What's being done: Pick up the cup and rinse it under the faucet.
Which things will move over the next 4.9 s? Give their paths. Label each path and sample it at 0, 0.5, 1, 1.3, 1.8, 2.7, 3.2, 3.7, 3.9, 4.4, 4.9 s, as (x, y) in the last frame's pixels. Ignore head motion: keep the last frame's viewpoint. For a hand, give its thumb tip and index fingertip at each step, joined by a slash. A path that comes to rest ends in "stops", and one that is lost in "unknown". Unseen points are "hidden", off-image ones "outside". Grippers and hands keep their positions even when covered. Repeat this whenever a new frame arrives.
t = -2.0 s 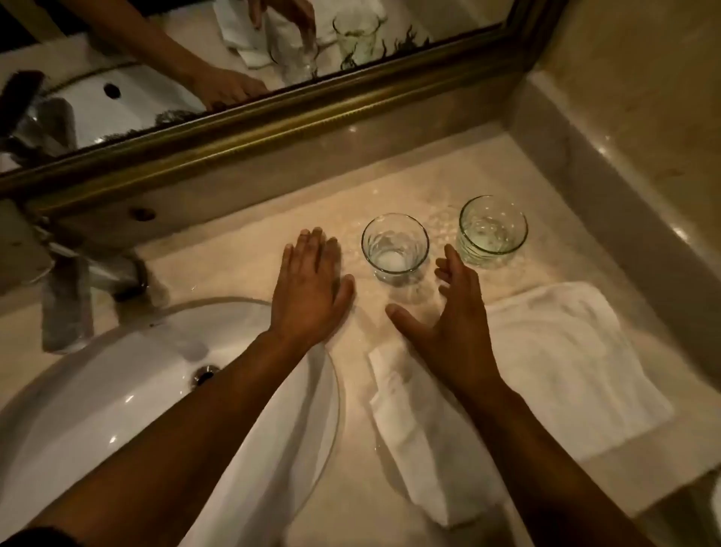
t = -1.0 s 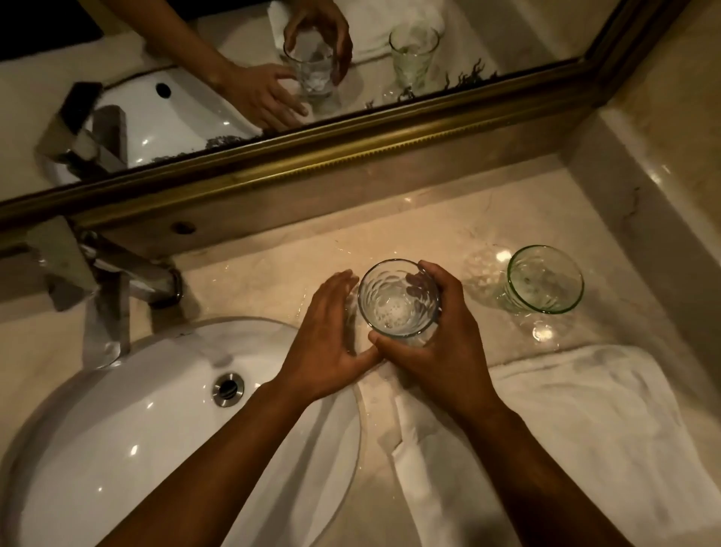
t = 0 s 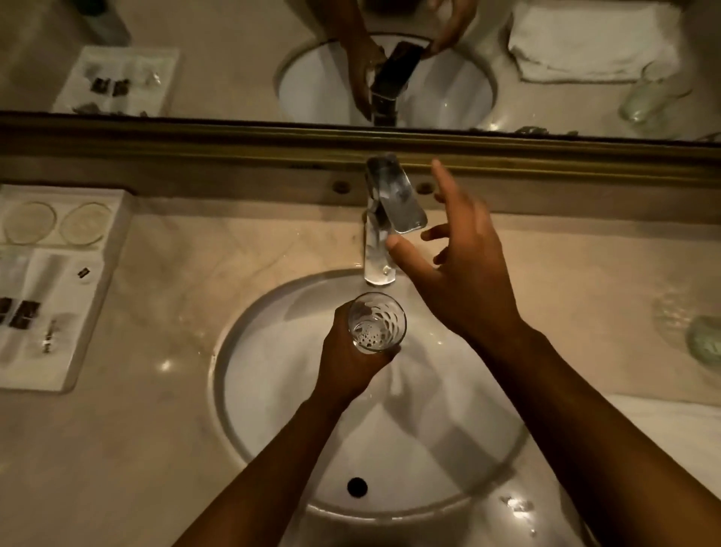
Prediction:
clear bluish drinking glass: (375, 324) (356, 302) (361, 305) (364, 301) (366, 300) (369, 306) (366, 302) (365, 307) (380, 302) (357, 322) (367, 300)
chrome faucet lever handle: (395, 194) (380, 180) (376, 172) (374, 164) (388, 170) stops
left hand: (402, 350)/(366, 304) (378, 328)/(345, 282) (386, 332)/(352, 283) (387, 329)/(354, 281) (385, 328)/(362, 280) (362, 338)/(372, 289) (352, 292)/(377, 298) (354, 289)/(378, 299) (359, 292)/(371, 301) (367, 292)/(373, 330) (346, 290)/(360, 296)
right hand: (391, 236)/(438, 161) (371, 203)/(379, 141) (370, 196)/(372, 149) (366, 189)/(367, 154) (385, 333)/(357, 308) (367, 340)/(357, 323) (343, 311)/(339, 311) (347, 328)/(348, 322) (355, 295)/(354, 317) (346, 347)/(348, 337) (340, 291)/(341, 312)

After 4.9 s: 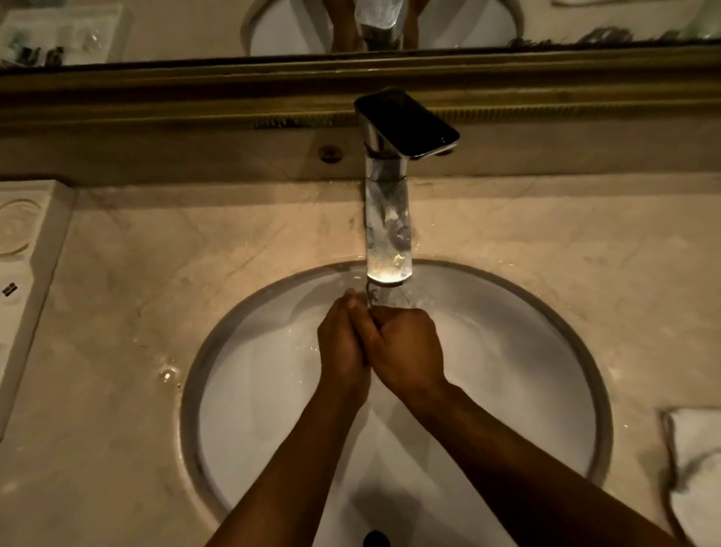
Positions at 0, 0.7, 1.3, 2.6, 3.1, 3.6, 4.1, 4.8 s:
clear bluish drinking glass: (390, 307) (386, 312) (390, 310) (392, 323) (389, 317) (385, 312) (370, 317) (368, 308)
left hand: (361, 295)/(378, 300) (367, 280)/(393, 288) (382, 289)/(382, 282) (387, 296)/(403, 310) (381, 293)/(392, 296) (379, 297)/(392, 307) (345, 302)/(369, 312) (354, 284)/(367, 337)
right hand: (355, 299)/(356, 325) (374, 291)/(369, 311) (407, 290)/(382, 303) (412, 304)/(387, 319) (385, 301)/(375, 310) (360, 340)/(354, 322) (346, 334)/(346, 346) (362, 334)/(356, 318)

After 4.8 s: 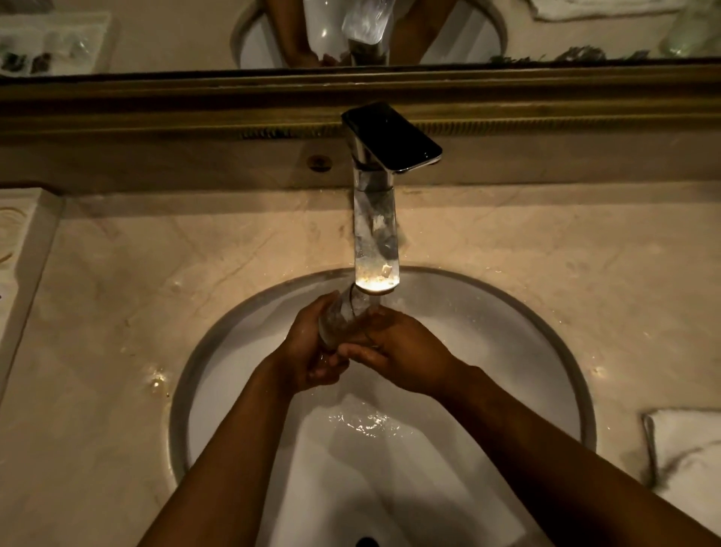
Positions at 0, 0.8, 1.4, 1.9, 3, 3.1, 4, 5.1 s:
clear bluish drinking glass: (349, 319) (363, 323) (366, 319) (355, 318) (355, 332) (369, 330) (369, 319) (368, 338)
left hand: (336, 295)/(349, 348) (348, 294)/(379, 315) (348, 310)/(361, 309) (339, 297)/(367, 305) (353, 292)/(369, 317) (362, 306)/(369, 320) (359, 294)/(363, 288) (367, 307)/(377, 308)
right hand: (344, 345)/(338, 329) (346, 357)/(342, 346) (350, 308)/(349, 340) (338, 345)/(334, 331) (360, 325)/(357, 339) (374, 313)/(371, 341) (362, 335)/(357, 312) (394, 324)/(377, 331)

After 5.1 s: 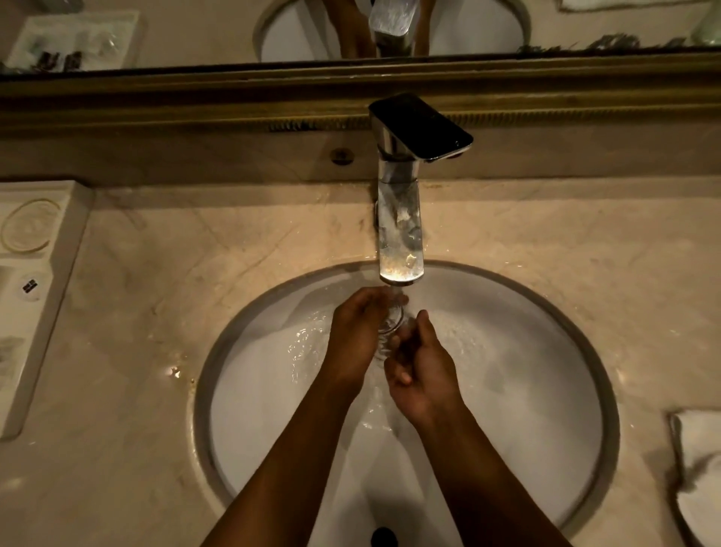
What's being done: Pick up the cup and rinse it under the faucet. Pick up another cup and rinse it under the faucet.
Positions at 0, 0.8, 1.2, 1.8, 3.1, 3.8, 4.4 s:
clear bluish drinking glass: (391, 327) (389, 333) (408, 368) (441, 360) (625, 283) (713, 297) (713, 297)
green-tinted drinking glass: hidden hidden hidden outside outside outside (448, 318)
left hand: (387, 298)/(398, 299) (382, 282)/(402, 302) (393, 322)/(414, 330) (456, 321)/(497, 346) outside outside (412, 294)/(441, 304)
right hand: (414, 315)/(398, 322) (394, 307)/(401, 336) (424, 337)/(426, 321) (485, 347)/(487, 322) outside outside (435, 361)/(434, 318)

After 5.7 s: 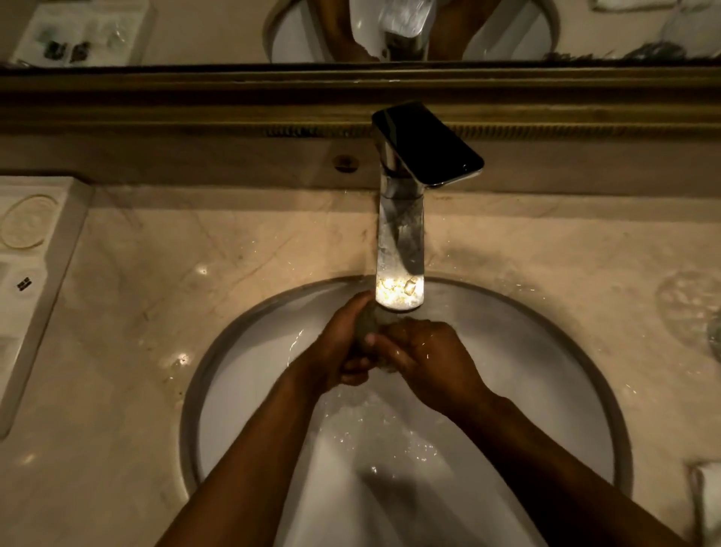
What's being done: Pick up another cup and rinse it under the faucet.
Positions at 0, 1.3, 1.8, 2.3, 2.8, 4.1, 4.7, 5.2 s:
green-tinted drinking glass: (381, 333) (389, 320) (380, 335) (384, 327) (378, 341) (376, 336) (388, 329) (392, 336)
left hand: (371, 295)/(392, 339) (368, 302)/(390, 304) (378, 290)/(392, 341) (372, 315)/(385, 318) (377, 306)/(381, 353) (360, 305)/(388, 321) (382, 301)/(384, 294) (388, 292)/(405, 307)
right hand: (371, 329)/(372, 347) (353, 324)/(360, 323) (369, 355)/(360, 337) (372, 304)/(362, 333) (369, 374)/(360, 357) (356, 348)/(370, 355) (407, 304)/(382, 318) (411, 324)/(383, 329)

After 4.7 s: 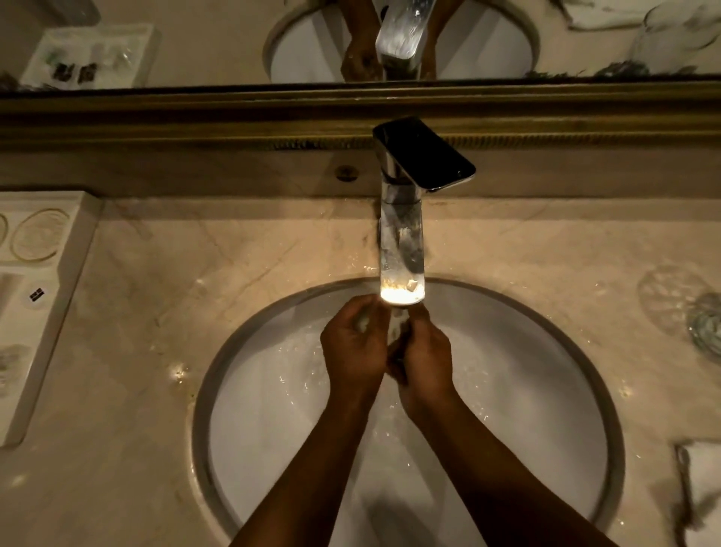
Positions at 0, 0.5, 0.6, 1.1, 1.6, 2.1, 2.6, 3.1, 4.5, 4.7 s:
green-tinted drinking glass: (392, 326) (396, 333) (393, 333) (369, 329) (387, 328) (386, 328) (370, 346) (384, 343) (392, 383) (381, 371)
left hand: (384, 302)/(385, 295) (389, 294)/(406, 307) (382, 293)/(404, 306) (349, 300)/(367, 306) (375, 292)/(397, 310) (373, 306)/(398, 313) (365, 295)/(387, 341) (375, 313)/(394, 318) (389, 358)/(404, 360) (393, 377)/(366, 328)
right hand: (408, 304)/(385, 318) (412, 324)/(385, 330) (411, 319)/(386, 325) (369, 326)/(359, 331) (374, 371)/(361, 353) (365, 333)/(366, 335) (361, 390)/(352, 367) (382, 311)/(384, 332) (420, 362)/(411, 339) (479, 241)/(447, 257)

